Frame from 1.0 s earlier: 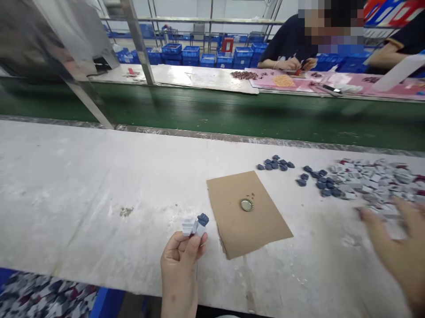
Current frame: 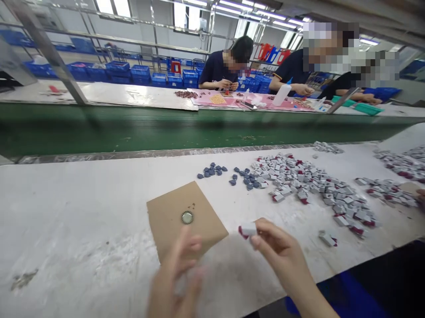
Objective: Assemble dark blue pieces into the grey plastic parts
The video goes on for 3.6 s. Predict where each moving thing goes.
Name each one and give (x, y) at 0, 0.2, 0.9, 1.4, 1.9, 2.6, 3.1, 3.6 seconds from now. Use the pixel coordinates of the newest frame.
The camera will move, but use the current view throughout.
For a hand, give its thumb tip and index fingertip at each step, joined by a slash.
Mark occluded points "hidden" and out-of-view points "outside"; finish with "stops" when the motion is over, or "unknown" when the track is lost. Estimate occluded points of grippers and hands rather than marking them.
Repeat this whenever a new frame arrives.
grey plastic part: (248, 231) (214, 253) (189, 253) (158, 250) (117, 261) (157, 266) (154, 290) (165, 267)
left hand: (199, 259)/(186, 232) (218, 259)/(217, 245) (189, 262)/(188, 246) (176, 253)/(186, 243) (113, 269)/(118, 247) (147, 266)/(156, 241) (156, 257)/(175, 271) (148, 273)/(164, 255)
right hand: (251, 235)/(249, 234) (220, 255)/(222, 233) (189, 261)/(185, 246) (191, 257)/(182, 264) (194, 255)/(183, 246) (183, 268)/(168, 252) (153, 316)/(141, 277) (160, 272)/(173, 268)

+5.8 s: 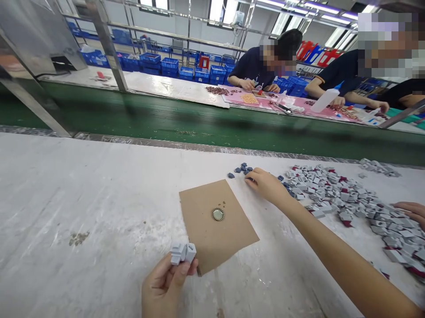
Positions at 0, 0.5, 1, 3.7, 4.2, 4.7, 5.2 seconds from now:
dark blue piece: (250, 179) (221, 213) (215, 215) hidden hidden hidden hidden
grey plastic part: hidden hidden hidden (265, 247) (218, 244) (216, 240) (206, 242)
left hand: (192, 259)/(188, 254) (191, 259)/(189, 254) (188, 262)/(188, 258) (260, 265)/(256, 243) (209, 244)/(217, 226) (225, 247)/(219, 234) (216, 244)/(210, 235)
right hand: (249, 179)/(246, 182) (229, 215)/(216, 212) (228, 220)/(214, 220) (259, 244)/(263, 251) (230, 250)/(217, 235) (225, 246)/(219, 239) (250, 177)/(249, 170)

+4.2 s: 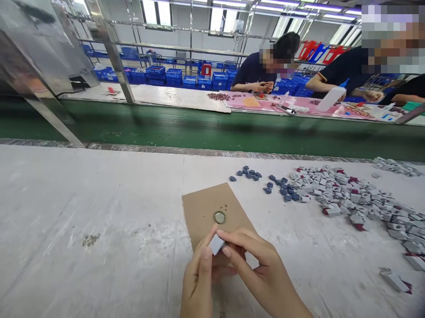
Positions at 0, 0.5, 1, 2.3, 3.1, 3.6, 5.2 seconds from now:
grey plastic part: (216, 244) (215, 240) (205, 242) (194, 246) (195, 247) (191, 249) (202, 265)
dark blue piece: hidden hidden (254, 177) (228, 211) (221, 217) (222, 230) (206, 249)
left hand: (208, 244)/(216, 227) (222, 246)/(218, 235) (214, 244)/(210, 236) (200, 249)/(198, 244) (199, 252)/(199, 244) (197, 252)/(196, 245) (196, 264)/(201, 252)
right hand: (227, 250)/(214, 235) (222, 246)/(217, 239) (250, 180)/(249, 173) (229, 215)/(222, 209) (223, 219)/(218, 219) (223, 220)/(217, 229) (220, 257)/(196, 236)

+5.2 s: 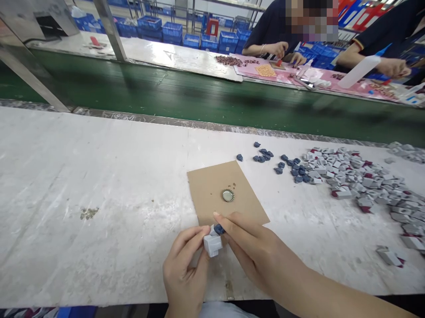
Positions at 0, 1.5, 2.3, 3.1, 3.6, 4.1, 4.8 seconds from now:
grey plastic part: (341, 193) (301, 225) (198, 222) (202, 232) (197, 230) (203, 233) (217, 257)
dark blue piece: hidden hidden (259, 157) (226, 195) (232, 192) (236, 201) (229, 239)
left hand: (205, 241)/(211, 230) (258, 248)/(247, 220) (206, 225)/(198, 215) (214, 233)/(206, 229) (210, 231)/(202, 229) (215, 233)/(207, 231) (220, 248)/(214, 241)
right hand: (234, 237)/(209, 216) (303, 228)/(291, 219) (259, 160)/(255, 158) (232, 194)/(221, 192) (240, 192)/(225, 189) (239, 207)/(227, 195) (229, 247)/(239, 260)

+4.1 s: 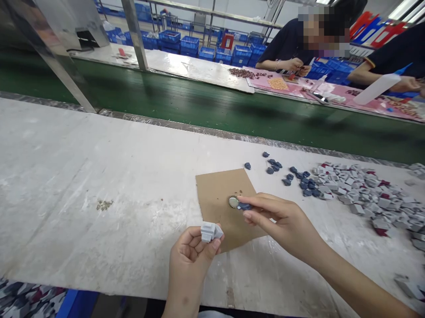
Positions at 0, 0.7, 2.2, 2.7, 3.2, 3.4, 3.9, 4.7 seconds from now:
grey plastic part: (211, 232) (223, 255) hidden hidden hidden hidden hidden hidden
dark blue piece: (244, 206) (236, 241) hidden hidden hidden hidden hidden hidden
grey plastic part: hidden hidden hidden (335, 189) (324, 219) (283, 244) (238, 234) (203, 234)
dark blue piece: (248, 165) (248, 165) (248, 165) (248, 165) (248, 165) (248, 165) (248, 165) (251, 181)
left hand: (222, 234)/(214, 232) (227, 248)/(222, 241) unknown
right hand: (247, 212)/(235, 199) (236, 248)/(244, 262) (341, 199)/(347, 191) (322, 194)/(325, 181) (335, 217)/(308, 202) (295, 241)/(269, 222) (270, 208)/(252, 193) (254, 184)/(247, 181)

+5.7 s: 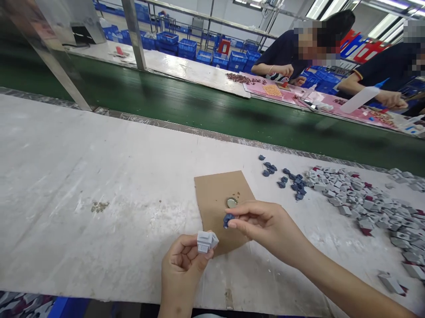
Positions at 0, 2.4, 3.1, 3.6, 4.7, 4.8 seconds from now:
grey plastic part: hidden (323, 182) (327, 216) (261, 232) (226, 220) (223, 218)
right hand: (229, 220)/(223, 217) (320, 183)/(320, 176) (335, 210)/(338, 213) (273, 237)/(262, 229) (275, 220)/(274, 201) (286, 198)/(283, 188)

